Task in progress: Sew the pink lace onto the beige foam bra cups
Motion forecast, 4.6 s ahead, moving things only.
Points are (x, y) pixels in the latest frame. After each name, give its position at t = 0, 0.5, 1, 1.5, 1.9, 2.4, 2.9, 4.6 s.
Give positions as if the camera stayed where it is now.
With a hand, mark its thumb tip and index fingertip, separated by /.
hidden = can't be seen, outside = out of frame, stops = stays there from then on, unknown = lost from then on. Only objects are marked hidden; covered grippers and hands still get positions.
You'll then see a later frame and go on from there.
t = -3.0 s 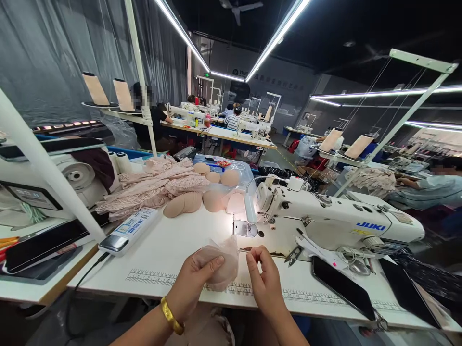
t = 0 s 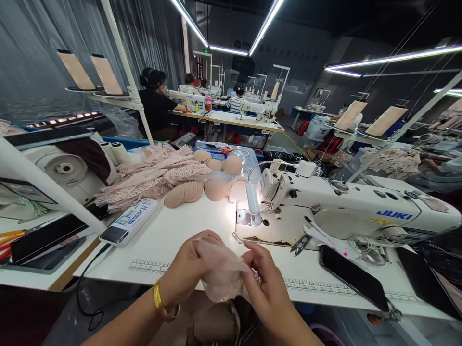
beige foam bra cup covered with pink lace: (220, 270) (219, 265) (218, 264) (217, 264) (216, 263) (215, 264) (209, 261) hidden
left hand: (228, 258)/(225, 254) (225, 259)/(231, 249) (229, 264)/(234, 256) (227, 263)/(230, 256) (225, 258)/(227, 254) (224, 257)/(227, 254) (216, 250)/(218, 247) unknown
right hand: (243, 271)/(240, 249) (260, 238)/(260, 237) (245, 263)/(244, 275) (246, 263)/(245, 272) (250, 258)/(249, 267) (248, 260)/(246, 268) (262, 245)/(263, 259) (260, 241)/(260, 252)

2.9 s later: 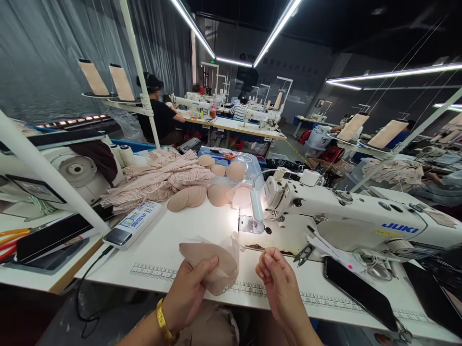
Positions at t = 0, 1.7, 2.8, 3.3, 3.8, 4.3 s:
beige foam bra cup covered with pink lace: (213, 266) hidden (225, 298) (224, 268) (227, 260) (234, 263)
right hand: (266, 252)/(266, 267) (263, 248)/(263, 259) (248, 282)/(240, 288) (241, 269)/(238, 252) (251, 258)/(247, 253) (253, 264)/(252, 271)

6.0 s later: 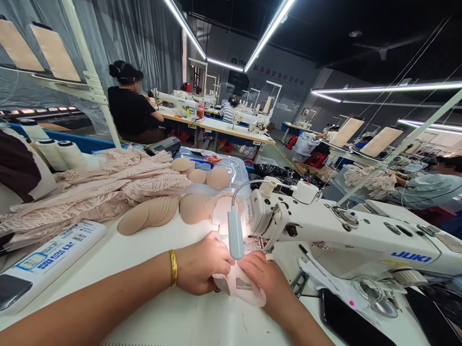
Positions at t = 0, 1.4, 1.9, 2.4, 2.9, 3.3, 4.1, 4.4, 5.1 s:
beige foam bra cup covered with pink lace: (238, 281) (238, 266) (239, 267) (239, 268) (240, 266) (239, 267) (236, 263) (236, 263) (233, 245)
right hand: (248, 275)/(235, 267) (259, 266)/(238, 252) (261, 261)/(247, 252) (260, 258)/(251, 253) (262, 259)/(253, 257) (260, 264)/(249, 256) (254, 276)/(241, 280) (252, 269)/(240, 267) (251, 263)/(241, 254)

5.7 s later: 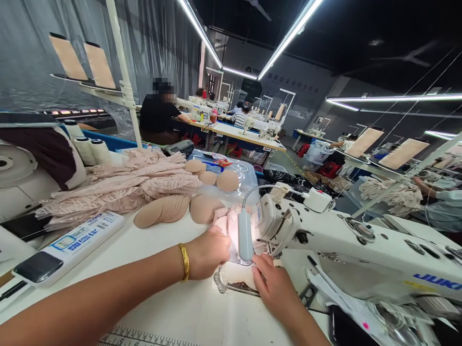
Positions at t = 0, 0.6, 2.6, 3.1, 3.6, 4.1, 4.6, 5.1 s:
pink lace piece: hidden hidden hidden hidden hidden (187, 273) (183, 301) (187, 289)
dark metal thread snips: (308, 295) (308, 295) hidden hidden (297, 294) (212, 333) (295, 311) (308, 322)
left hand: (217, 254)/(216, 262) (237, 253)/(240, 258) (136, 215)/(139, 204) unknown

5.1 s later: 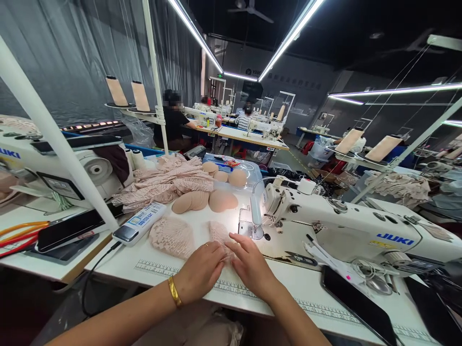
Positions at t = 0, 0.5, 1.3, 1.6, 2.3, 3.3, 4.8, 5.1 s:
pink lace piece: (222, 240) (227, 261) (228, 266) (232, 270) (227, 264) (228, 281) (218, 226) (218, 225)
beige foam bra cup: hidden hidden hidden (197, 200) (193, 201) (217, 262) (239, 232) (239, 232)
left hand: (221, 263)/(226, 265) (232, 254)/(226, 251) (231, 245)/(233, 240) (233, 247)/(226, 251) (188, 210)/(190, 194) (241, 269)/(252, 240) (240, 240)/(239, 245) (244, 240)/(241, 245)
right hand: (239, 256)/(227, 247) (235, 258)/(237, 267) (242, 261)/(241, 252) (247, 256)/(245, 257) (245, 242)/(246, 252) (240, 251)/(240, 257) (263, 245)/(250, 244) (264, 245)/(251, 243)

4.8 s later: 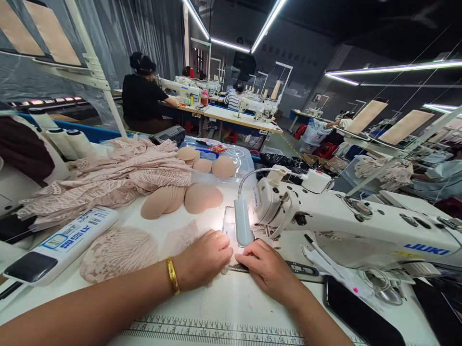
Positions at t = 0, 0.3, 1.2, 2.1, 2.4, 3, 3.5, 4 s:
pink lace piece: (189, 242) (189, 242) (204, 229) (197, 242) (189, 271) (205, 317) (215, 319) (220, 315)
beige foam bra cup: (217, 258) (217, 258) (237, 255) (220, 265) (176, 312) outside outside outside
left hand: (223, 254)/(220, 262) (227, 254)/(223, 262) (237, 245)/(239, 245) (218, 256)/(227, 259) (201, 310)/(209, 303) (204, 308)/(214, 281) (207, 292)/(217, 279) (215, 285)/(222, 275)
right hand: (253, 261)/(235, 261) (253, 261)/(236, 260) (253, 250)/(241, 245) (237, 256)/(235, 245) (212, 300)/(219, 273) (227, 340)/(229, 297) (241, 320)/(244, 277) (242, 315)/(247, 276)

